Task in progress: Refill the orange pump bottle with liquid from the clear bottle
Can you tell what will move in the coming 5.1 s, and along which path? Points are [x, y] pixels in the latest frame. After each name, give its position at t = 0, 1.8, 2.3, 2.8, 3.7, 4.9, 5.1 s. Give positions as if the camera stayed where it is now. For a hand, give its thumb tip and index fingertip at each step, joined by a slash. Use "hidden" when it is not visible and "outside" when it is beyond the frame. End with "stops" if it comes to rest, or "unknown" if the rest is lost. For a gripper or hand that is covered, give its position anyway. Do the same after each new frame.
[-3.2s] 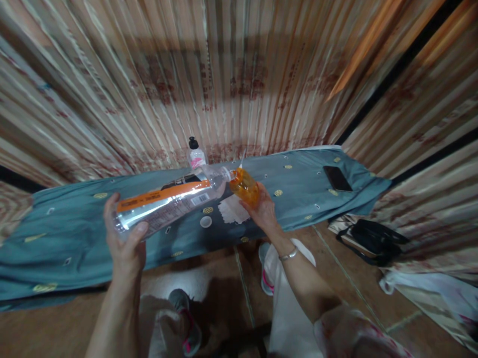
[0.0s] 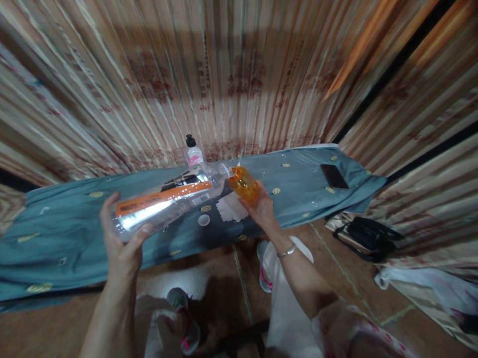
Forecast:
left hand: [156, 225]/[117, 193] [147, 222]/[107, 190] [147, 223]/[103, 190] unknown

